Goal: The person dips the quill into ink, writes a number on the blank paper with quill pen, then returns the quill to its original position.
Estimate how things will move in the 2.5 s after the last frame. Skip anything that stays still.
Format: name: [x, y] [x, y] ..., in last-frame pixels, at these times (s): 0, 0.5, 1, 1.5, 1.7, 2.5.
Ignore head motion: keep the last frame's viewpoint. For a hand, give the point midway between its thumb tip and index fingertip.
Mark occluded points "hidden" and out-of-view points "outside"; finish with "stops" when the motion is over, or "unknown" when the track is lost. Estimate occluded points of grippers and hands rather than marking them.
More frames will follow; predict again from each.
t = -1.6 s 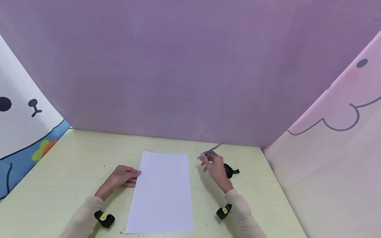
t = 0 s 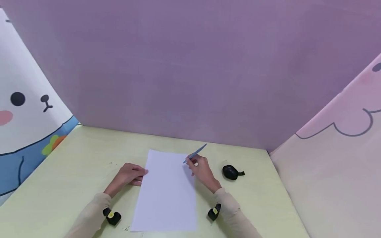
blue feather quill pen: [195, 153] [190, 153] [187, 153] [186, 153] [185, 153] [182, 154]
right hand: [184, 161] [180, 161] [178, 160] stops

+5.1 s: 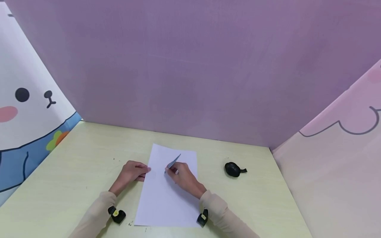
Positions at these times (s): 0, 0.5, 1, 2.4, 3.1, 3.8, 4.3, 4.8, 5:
blue feather quill pen: [172, 163] [172, 165] [174, 167] [178, 170] [180, 167] [179, 166] [182, 164] stops
right hand: [164, 171] [164, 175] [165, 178] [171, 181] [173, 182] [175, 180] [177, 177] stops

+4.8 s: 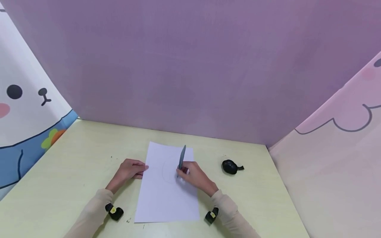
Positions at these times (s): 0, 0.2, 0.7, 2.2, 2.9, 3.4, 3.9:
right hand: [176, 173] [176, 172] [176, 171] [175, 166] [173, 164] stops

